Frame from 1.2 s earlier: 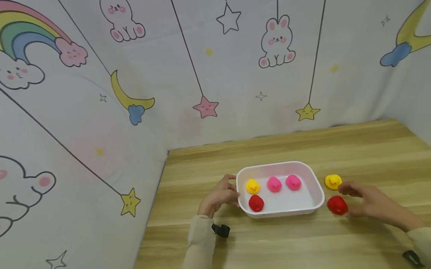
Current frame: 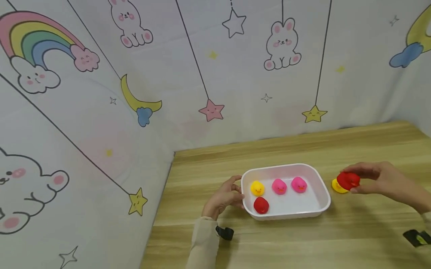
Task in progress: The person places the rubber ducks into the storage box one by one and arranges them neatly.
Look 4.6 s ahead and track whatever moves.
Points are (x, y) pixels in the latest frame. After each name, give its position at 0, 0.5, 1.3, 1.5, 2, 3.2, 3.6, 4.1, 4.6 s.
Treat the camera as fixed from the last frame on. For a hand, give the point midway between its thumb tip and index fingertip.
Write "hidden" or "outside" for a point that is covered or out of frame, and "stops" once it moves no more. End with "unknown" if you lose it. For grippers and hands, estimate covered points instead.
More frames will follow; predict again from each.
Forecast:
red rubber duck: (348, 180) (312, 170) (282, 185) (281, 193) (281, 201) stops
right hand: (339, 179) (304, 171) (276, 188) (274, 195) (275, 203) (289, 181) (318, 165) (331, 179) (331, 179)

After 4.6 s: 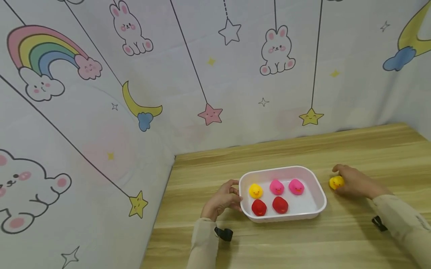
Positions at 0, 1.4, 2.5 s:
yellow rubber duck: (337, 182) (318, 169) (294, 190)
right hand: (328, 181) (311, 168) (290, 191)

